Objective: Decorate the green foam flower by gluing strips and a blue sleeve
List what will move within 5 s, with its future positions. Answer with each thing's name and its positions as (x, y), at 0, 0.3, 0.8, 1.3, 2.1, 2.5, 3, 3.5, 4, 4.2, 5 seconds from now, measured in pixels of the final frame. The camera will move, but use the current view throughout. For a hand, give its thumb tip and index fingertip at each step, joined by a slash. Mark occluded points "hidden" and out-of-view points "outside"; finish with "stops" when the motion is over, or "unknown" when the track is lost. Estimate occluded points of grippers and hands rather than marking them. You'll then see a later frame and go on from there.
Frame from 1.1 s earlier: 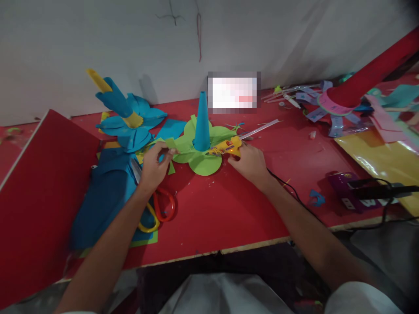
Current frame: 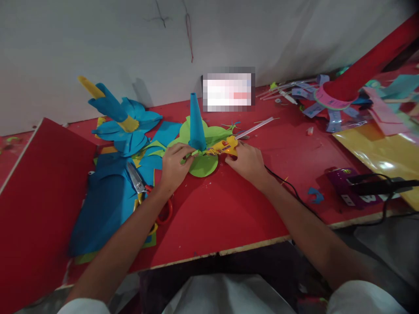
green foam strip: (192, 155) (192, 156) (200, 160) (201, 166) (208, 175) stops
left hand: (195, 153)/(196, 154) (192, 153)/(197, 153) (195, 156)/(201, 159) (205, 165)/(201, 163) (206, 172)/(199, 167) stops

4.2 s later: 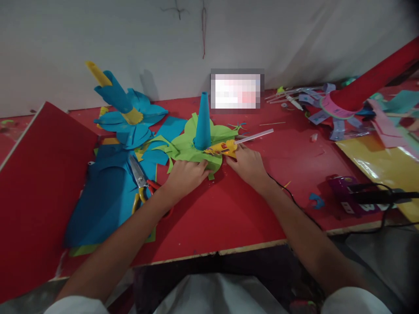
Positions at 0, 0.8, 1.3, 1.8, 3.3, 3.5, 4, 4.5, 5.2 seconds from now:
right hand: (229, 156)/(231, 148) (231, 157)/(230, 147) (236, 156)/(233, 145) (238, 156)/(234, 146) (238, 156)/(235, 146) (238, 155)/(236, 146) (233, 156)/(232, 147) stops

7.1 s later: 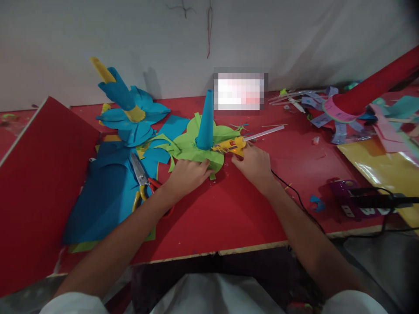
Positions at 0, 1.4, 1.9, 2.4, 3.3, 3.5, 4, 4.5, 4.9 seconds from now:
yellow hot glue gun: (234, 146) (231, 146) (234, 145) (245, 143) (234, 146) (239, 144) (235, 145) (240, 143) (257, 133)
right hand: (234, 155)/(236, 145) (226, 155)/(235, 146) (227, 153)/(236, 145) (231, 148)/(242, 145) (228, 152)/(237, 146) (229, 151)/(238, 145) (233, 150)/(239, 146) (229, 151)/(237, 144) (258, 134)/(258, 147)

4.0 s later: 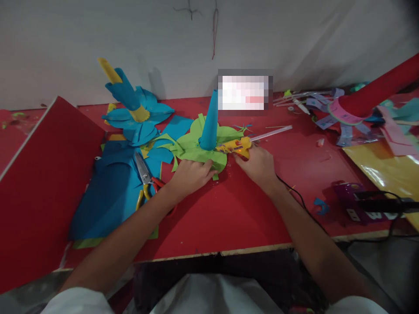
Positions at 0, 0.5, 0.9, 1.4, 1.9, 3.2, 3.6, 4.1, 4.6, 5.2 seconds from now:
yellow hot glue gun: (238, 146) (243, 143) (261, 134) (278, 142) (283, 145) (288, 148) stops
green foam flower with blue cone: (208, 143) (208, 143) (208, 143) (208, 143) (208, 143) (208, 142) (211, 127) (221, 129) (217, 129) (218, 128)
green foam strip: (215, 174) (215, 174) (215, 174) (215, 174) (215, 174) (215, 174) (213, 159) (223, 158) stops
left hand: (214, 171)/(206, 166) (214, 169)/(206, 167) (213, 169)/(206, 168) (212, 168)/(206, 168) (210, 166)/(206, 168) (191, 141)/(193, 154) (179, 134)/(183, 149) (169, 129)/(175, 145) unknown
right hand: (236, 151)/(242, 146) (233, 151)/(240, 145) (262, 135)/(262, 148) (287, 134)/(285, 148) (294, 133)/(296, 146) (205, 138)/(210, 108) (202, 109)/(205, 100) (213, 112)/(215, 103) (215, 111)/(217, 103) (214, 108)/(220, 103)

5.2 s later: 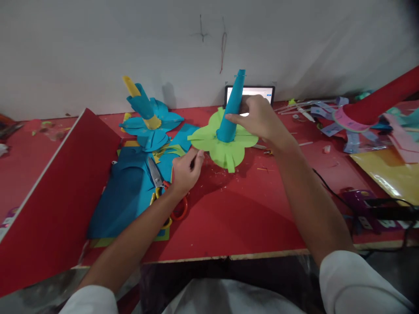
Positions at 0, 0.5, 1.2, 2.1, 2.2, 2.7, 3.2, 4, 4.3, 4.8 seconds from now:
green foam flower with blue cone: (226, 135) (223, 137) (221, 137) (217, 142) (217, 142) (212, 142) stops
green foam strip: (230, 161) (224, 163) (224, 163) (224, 166) (224, 166) (219, 165) (224, 168) stops
blue scalloped foam piece: (184, 137) (184, 137) (184, 137) (184, 137) (184, 137) (184, 137) (184, 137) (184, 137) (184, 135) (207, 134)
left hand: (202, 153)/(199, 166) (215, 169)/(208, 177) (216, 168)/(209, 176) (217, 167)/(209, 176) (217, 167)/(209, 176) (217, 167)/(209, 176) (217, 168)/(210, 175) (172, 143)/(174, 139) (160, 141)/(164, 138) (169, 133)/(168, 133)
right hand: (223, 117)/(228, 112) (219, 118)/(223, 114) (214, 123)/(219, 118) (215, 119)/(218, 103) (217, 115)/(220, 104) (215, 117)/(218, 110) (242, 79)/(230, 100) (235, 161)/(222, 162) (235, 160)/(224, 163) (231, 159)/(221, 155)

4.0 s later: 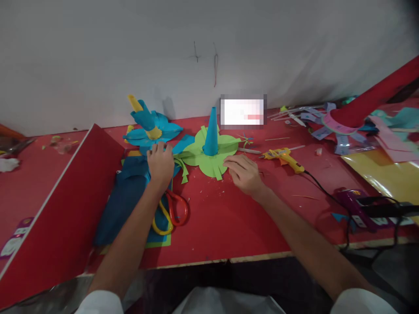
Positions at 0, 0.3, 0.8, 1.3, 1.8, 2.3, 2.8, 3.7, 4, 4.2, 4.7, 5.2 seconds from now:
blue scalloped foam piece: (183, 144) (182, 145) (189, 150) (218, 161) (224, 163) (224, 166) (221, 170) (214, 168) (208, 160) (210, 161) (216, 161) (219, 162)
left hand: (173, 152)/(175, 148) (162, 150)/(166, 147) (170, 143)/(169, 143) (196, 153)/(191, 149) (208, 164)/(212, 167) (214, 170)/(210, 169) (213, 165)/(209, 169) (210, 160)/(200, 164) (201, 152)/(192, 149) (201, 153)/(192, 147) (209, 160)/(205, 152) (213, 164)/(208, 152)
right hand: (231, 167)/(220, 168) (232, 166)/(221, 169) (228, 165)/(218, 161) (227, 156)/(232, 150) (225, 159)/(228, 151) (230, 158)/(230, 153) (228, 162)/(218, 161) (223, 169)/(212, 168) (226, 163)/(220, 153) (218, 165)/(217, 154) (218, 164)/(220, 156) (221, 161)/(224, 153)

